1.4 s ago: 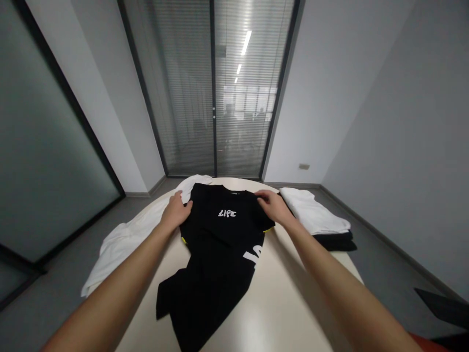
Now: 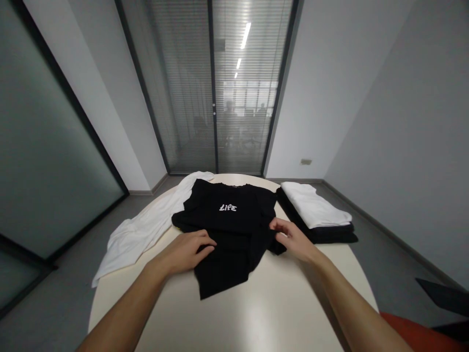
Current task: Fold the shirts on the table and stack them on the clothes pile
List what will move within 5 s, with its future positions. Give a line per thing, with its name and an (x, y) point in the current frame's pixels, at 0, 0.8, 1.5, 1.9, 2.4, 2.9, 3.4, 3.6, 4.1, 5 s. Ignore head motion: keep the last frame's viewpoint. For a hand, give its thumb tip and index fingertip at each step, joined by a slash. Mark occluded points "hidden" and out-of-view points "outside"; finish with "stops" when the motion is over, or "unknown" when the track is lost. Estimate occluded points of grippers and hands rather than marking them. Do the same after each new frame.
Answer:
black T-shirt with yellow and white print: (227, 233) (230, 224) (223, 260) (224, 267) (231, 264) (231, 264) (231, 255) stops
left hand: (210, 249)/(218, 248) (162, 222)/(159, 227) (187, 299)/(187, 293) (208, 235)/(208, 235) (200, 223)/(193, 214) (216, 214)/(212, 207) (223, 219)/(221, 211) (223, 219)/(221, 211) (225, 221)/(223, 210) (229, 222)/(225, 210)
right hand: (273, 235)/(272, 234) (292, 221)/(285, 222) (260, 311)/(248, 290) outside (230, 316)/(215, 275) (262, 212)/(269, 206) (261, 197)/(263, 197) (255, 200)/(255, 207) (268, 201)/(263, 196) (255, 198)/(258, 192)

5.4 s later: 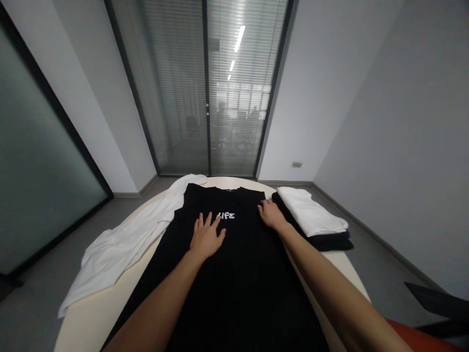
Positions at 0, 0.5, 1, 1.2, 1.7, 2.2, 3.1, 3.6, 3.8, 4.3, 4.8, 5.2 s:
black T-shirt with yellow and white print: (227, 269) (220, 273) (222, 273) (221, 273) (218, 272) (208, 269) (212, 270) (212, 268) (214, 269) (221, 264) (233, 265) (228, 262)
left hand: (223, 229)/(219, 217) outside outside outside outside outside outside/(282, 351) outside outside (270, 345)/(282, 328) (233, 243)/(236, 237) (188, 229)/(190, 218)
right hand: (259, 206)/(262, 201) (273, 216)/(272, 214) (273, 219)/(264, 213) (267, 214)/(266, 210) (261, 208)/(266, 208) (224, 215)/(231, 204) (226, 217)/(230, 208) (245, 209)/(244, 203) (248, 203)/(248, 196) (252, 197)/(250, 190) (244, 197)/(242, 194) (206, 200)/(210, 200)

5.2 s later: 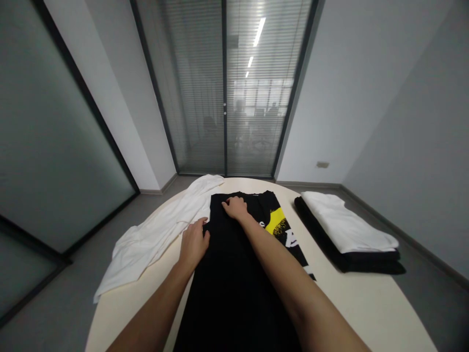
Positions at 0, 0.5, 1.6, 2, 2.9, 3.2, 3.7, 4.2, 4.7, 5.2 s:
black T-shirt with yellow and white print: (245, 270) (245, 271) (247, 273) (256, 274) (266, 280) (268, 285) (273, 300) (268, 291) stops
left hand: (205, 232)/(207, 221) (202, 230)/(205, 225) (219, 233)/(217, 228) (228, 240)/(228, 236) (246, 283)/(246, 268) (231, 324)/(226, 296) (235, 351)/(251, 350) outside outside outside
right hand: (223, 202)/(227, 203) (222, 200)/(223, 199) (216, 212)/(220, 207) (230, 201)/(231, 206) (251, 215)/(250, 204) (255, 229)/(256, 219) (257, 239)/(252, 229) (261, 230)/(255, 228) (262, 228)/(258, 224) (269, 241)/(265, 227)

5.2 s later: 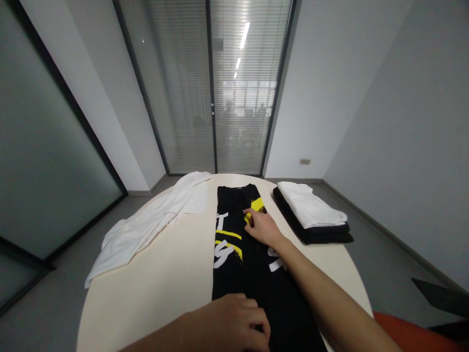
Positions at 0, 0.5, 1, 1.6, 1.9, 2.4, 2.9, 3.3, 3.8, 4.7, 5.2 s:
black T-shirt with yellow and white print: (248, 262) (250, 263) (250, 264) (251, 266) (251, 266) (251, 264) (251, 266) (246, 254) (249, 243) (247, 234) (244, 205)
left hand: outside outside outside/(271, 351) outside outside outside/(244, 343) outside/(246, 349) (236, 264)/(237, 262) (230, 253)/(234, 240) (222, 217)/(224, 210) (224, 176)/(226, 172)
right hand: (249, 225)/(245, 213) (246, 226)/(243, 220) (242, 213)/(245, 213) (250, 232)/(249, 230) (247, 243)/(245, 227) (243, 234)/(243, 220) (244, 263)/(244, 256) (294, 328)/(247, 251) (271, 234)/(260, 241) (270, 209)/(264, 207) (263, 170)/(263, 169)

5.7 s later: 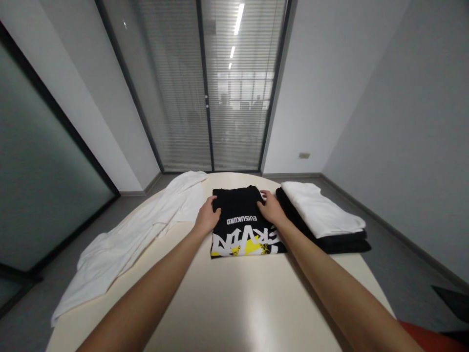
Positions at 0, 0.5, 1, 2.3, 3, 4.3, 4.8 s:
black T-shirt with yellow and white print: (243, 223) (242, 220) (242, 221) (236, 284) (235, 273) (234, 286) (234, 286)
left hand: (219, 210)/(217, 197) (218, 213)/(220, 201) (214, 222)/(215, 218) (208, 228)/(205, 229) (203, 233)/(206, 220) (211, 296)/(196, 312) (210, 262)/(220, 251)
right hand: (257, 202)/(260, 192) (262, 207)/(260, 203) (244, 251)/(240, 250) (258, 224)/(263, 219) (275, 236)/(265, 218) outside/(217, 278) (239, 325)/(215, 294)

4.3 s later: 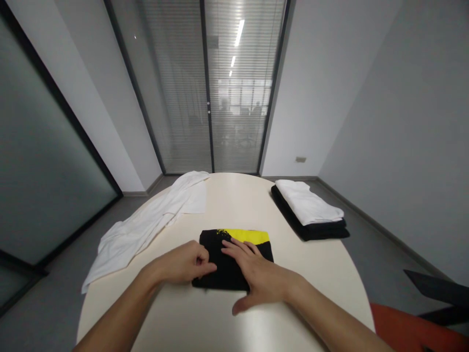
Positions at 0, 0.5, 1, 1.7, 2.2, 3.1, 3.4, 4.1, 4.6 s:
black T-shirt with yellow and white print: (234, 259) (234, 259) (239, 256) (250, 261) (269, 233) (301, 209) (310, 202) stops
white shirt: (143, 222) (143, 222) (143, 222) (143, 222) (143, 222) (143, 222) (143, 223) (176, 252) (179, 255)
left hand: (216, 266)/(203, 279) (214, 243)/(223, 234) (226, 254)/(233, 241) (232, 262)/(239, 247) (228, 261)/(230, 234) (211, 237)/(212, 223) (175, 221)/(172, 214) (222, 243)/(229, 239) (217, 235)/(217, 240)
right hand: (237, 318)/(220, 254) (238, 289)/(219, 266) (263, 235)/(260, 234) (256, 229)/(263, 238) (268, 210)/(270, 205) unknown

